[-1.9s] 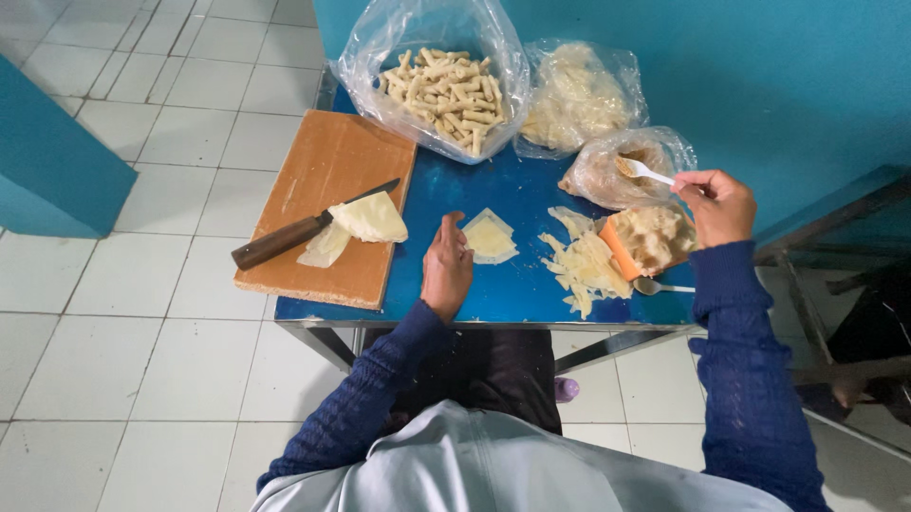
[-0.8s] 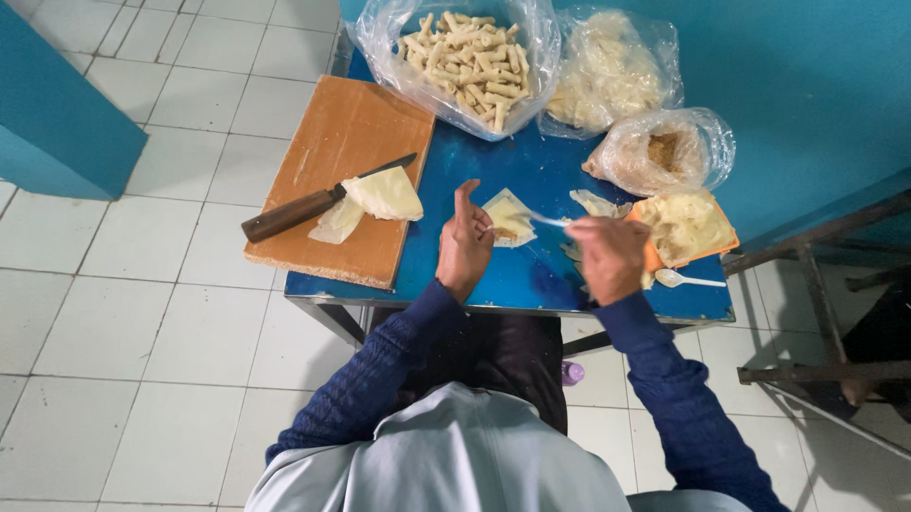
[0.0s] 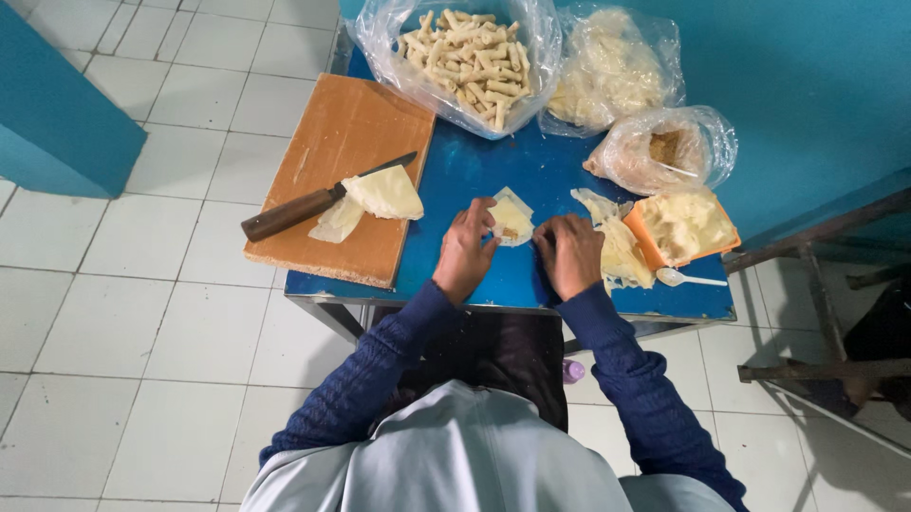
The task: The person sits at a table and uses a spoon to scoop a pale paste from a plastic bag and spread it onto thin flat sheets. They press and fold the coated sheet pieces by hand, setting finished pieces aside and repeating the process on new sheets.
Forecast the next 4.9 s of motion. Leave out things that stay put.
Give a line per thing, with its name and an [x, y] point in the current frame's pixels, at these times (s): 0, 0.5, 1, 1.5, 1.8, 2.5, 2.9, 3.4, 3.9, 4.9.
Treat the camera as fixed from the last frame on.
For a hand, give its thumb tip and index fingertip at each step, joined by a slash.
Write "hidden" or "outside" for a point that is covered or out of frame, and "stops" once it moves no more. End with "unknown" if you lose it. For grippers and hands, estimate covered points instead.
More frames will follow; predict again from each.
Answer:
left hand: [497, 241]/[494, 203] [502, 247]/[500, 211] [504, 250]/[501, 218] [505, 248]/[504, 227] [495, 221]/[499, 218] [498, 223]/[499, 221] [497, 224]/[499, 216] [487, 217]/[490, 203] [489, 224]/[479, 200] [504, 202]/[504, 185]
right hand: [536, 235]/[542, 234] [530, 239]/[540, 232] [528, 234]/[527, 221] [516, 224]/[525, 219] [515, 215]/[516, 211] [507, 227]/[512, 218] [504, 219]/[510, 211] [516, 221]/[509, 212] [521, 189]/[492, 158] [695, 118]/[684, 128]

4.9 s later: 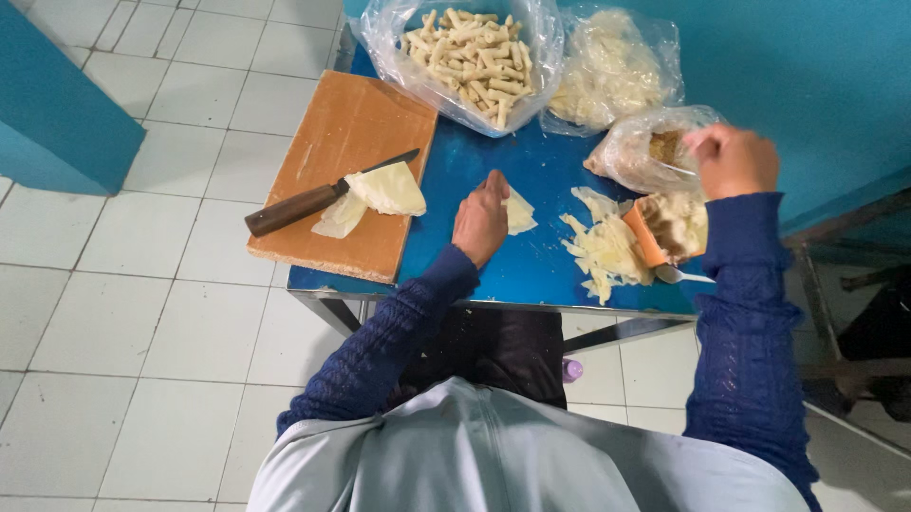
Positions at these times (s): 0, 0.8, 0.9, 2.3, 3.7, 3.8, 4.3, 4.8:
white plastic spoon: [675, 168] [672, 167] [669, 169] [507, 263] [673, 161] stops
thin pastry sheet: [517, 213] [489, 250] [491, 251] [491, 251] [492, 251] [491, 253] [490, 247] [491, 243]
left hand: [504, 201]/[504, 184] [466, 258]/[465, 232] [465, 260]/[463, 233] [471, 257]/[468, 226] [481, 279]/[480, 245] [482, 278]/[479, 245] [485, 268]/[483, 257] [476, 254]/[481, 251]
right hand: [694, 118]/[683, 129] [685, 153]/[683, 156] [677, 156]/[676, 157] [552, 277]/[538, 266] [517, 262]/[515, 254] [512, 267]/[508, 253] [503, 254]/[507, 251] [496, 262]/[496, 254]

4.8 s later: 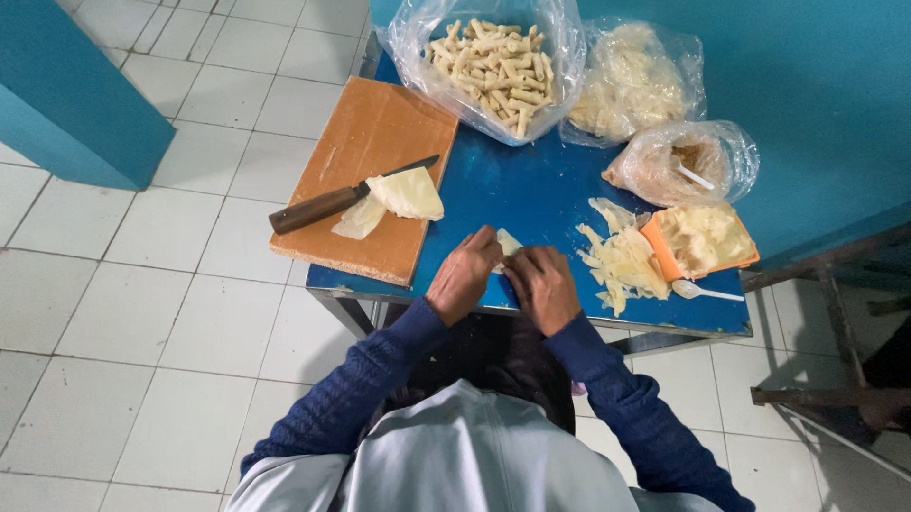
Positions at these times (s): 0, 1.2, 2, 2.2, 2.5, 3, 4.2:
thin pastry sheet: [505, 250] [498, 251] [519, 208] hidden hidden hidden hidden
left hand: [490, 261]/[495, 258] [482, 257]/[474, 245] [482, 260]/[477, 254] [482, 259]/[477, 254] [484, 255]/[480, 254] stops
right hand: [510, 270]/[510, 261] [523, 267]/[514, 246] [516, 200]/[511, 163] [582, 76]/[584, 44] [726, 129]/[717, 123] [691, 180]/[694, 177] [706, 170]/[708, 168]

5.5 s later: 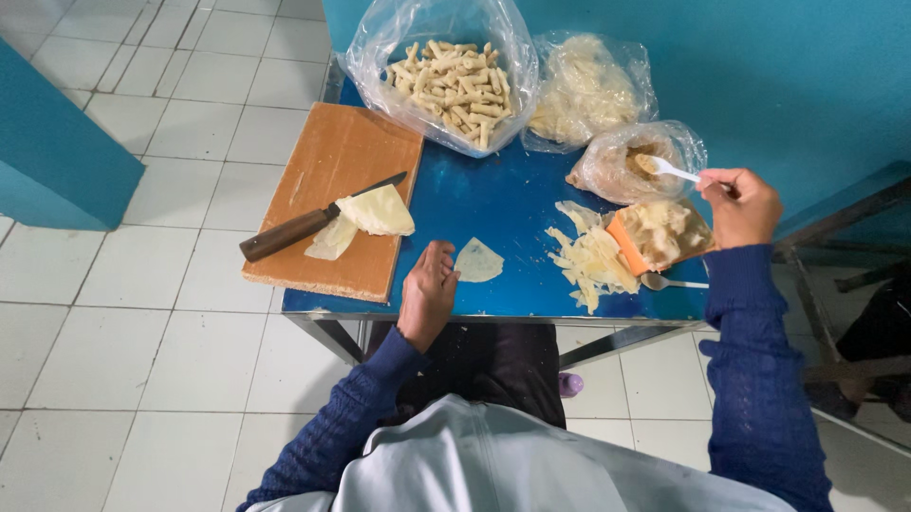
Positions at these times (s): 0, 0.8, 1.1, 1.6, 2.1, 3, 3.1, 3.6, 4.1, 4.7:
white plastic spoon: [666, 168] [498, 262] [499, 261] [664, 175] hidden hidden hidden hidden hidden hidden
left hand: [455, 272]/[449, 248] [465, 266]/[458, 241] [465, 266]/[459, 239] [476, 278]/[466, 252] [483, 287]/[482, 248] [483, 289]/[479, 264] [480, 281]/[478, 264] [468, 261]/[471, 258] stops
right hand: [704, 177]/[702, 169] [535, 261]/[527, 261] [541, 261]/[531, 260] [686, 173]/[676, 166] [507, 260]/[510, 256] [495, 267]/[497, 261] [494, 261]/[495, 254] [490, 268]/[485, 259] [486, 268]/[489, 260] [485, 258]/[485, 251]

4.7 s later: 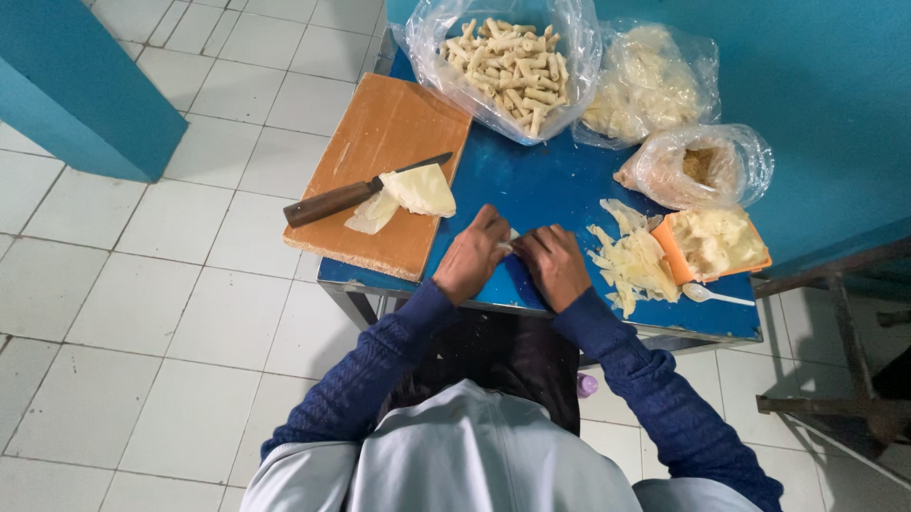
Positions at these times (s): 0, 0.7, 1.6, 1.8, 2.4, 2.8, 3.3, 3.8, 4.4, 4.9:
stack of pastry sheets: [420, 191] [434, 193] [438, 193] [449, 196] [541, 208] [579, 244] [425, 197] [420, 209] stops
thin pastry sheet: hidden hidden hidden hidden [495, 256] [492, 251] [445, 233] [473, 238] [513, 247] [507, 246]
left hand: [504, 255]/[501, 241] [429, 184]/[417, 152] [441, 191]/[436, 163] [441, 185]/[423, 146] [471, 242]/[473, 213] [475, 242]/[471, 239] [436, 218]/[429, 213] [459, 224]/[457, 215] [505, 270]/[510, 246] [411, 242]/[408, 234]
right hand: [517, 250]/[518, 243] [530, 233]/[508, 206] [433, 193]/[440, 145] [449, 187]/[447, 157] [556, 215]/[559, 193] [584, 253]/[602, 231] [436, 189]/[433, 156] [483, 232]/[481, 219] [521, 208]/[503, 209] [512, 236]/[516, 221]

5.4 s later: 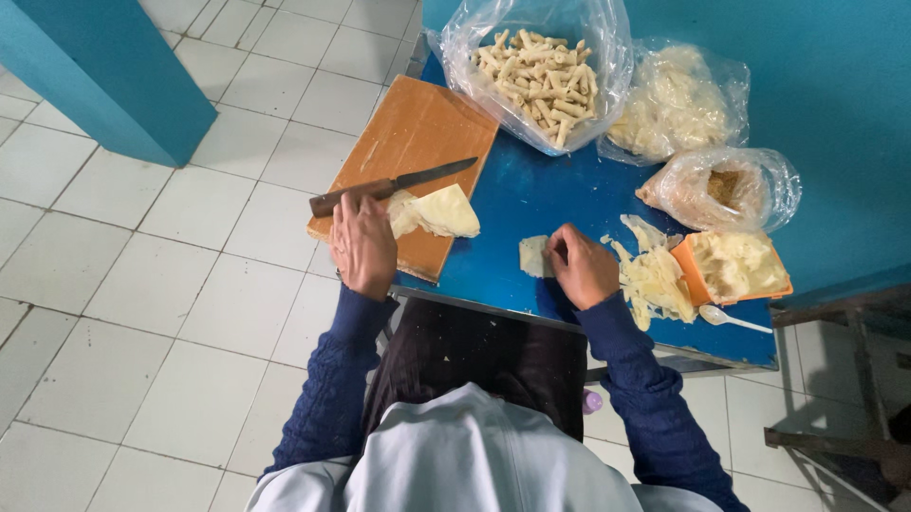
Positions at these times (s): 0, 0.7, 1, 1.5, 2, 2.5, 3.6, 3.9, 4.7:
thin pastry sheet: [397, 216] [526, 269] [567, 279] [535, 297] [535, 269] stops
left hand: [383, 215]/[378, 211] [510, 258]/[507, 250] [534, 283]/[529, 259] [525, 295]/[532, 281] [521, 269]/[521, 239] [519, 269]/[524, 257] stops
right hand: [549, 251]/[555, 246] [538, 260]/[540, 225] [573, 263]/[581, 234] [542, 298]/[549, 269] [544, 268]/[562, 240] [698, 280]/[705, 267] [564, 269]/[535, 246] [580, 262]/[547, 237] [604, 240]/[579, 217]

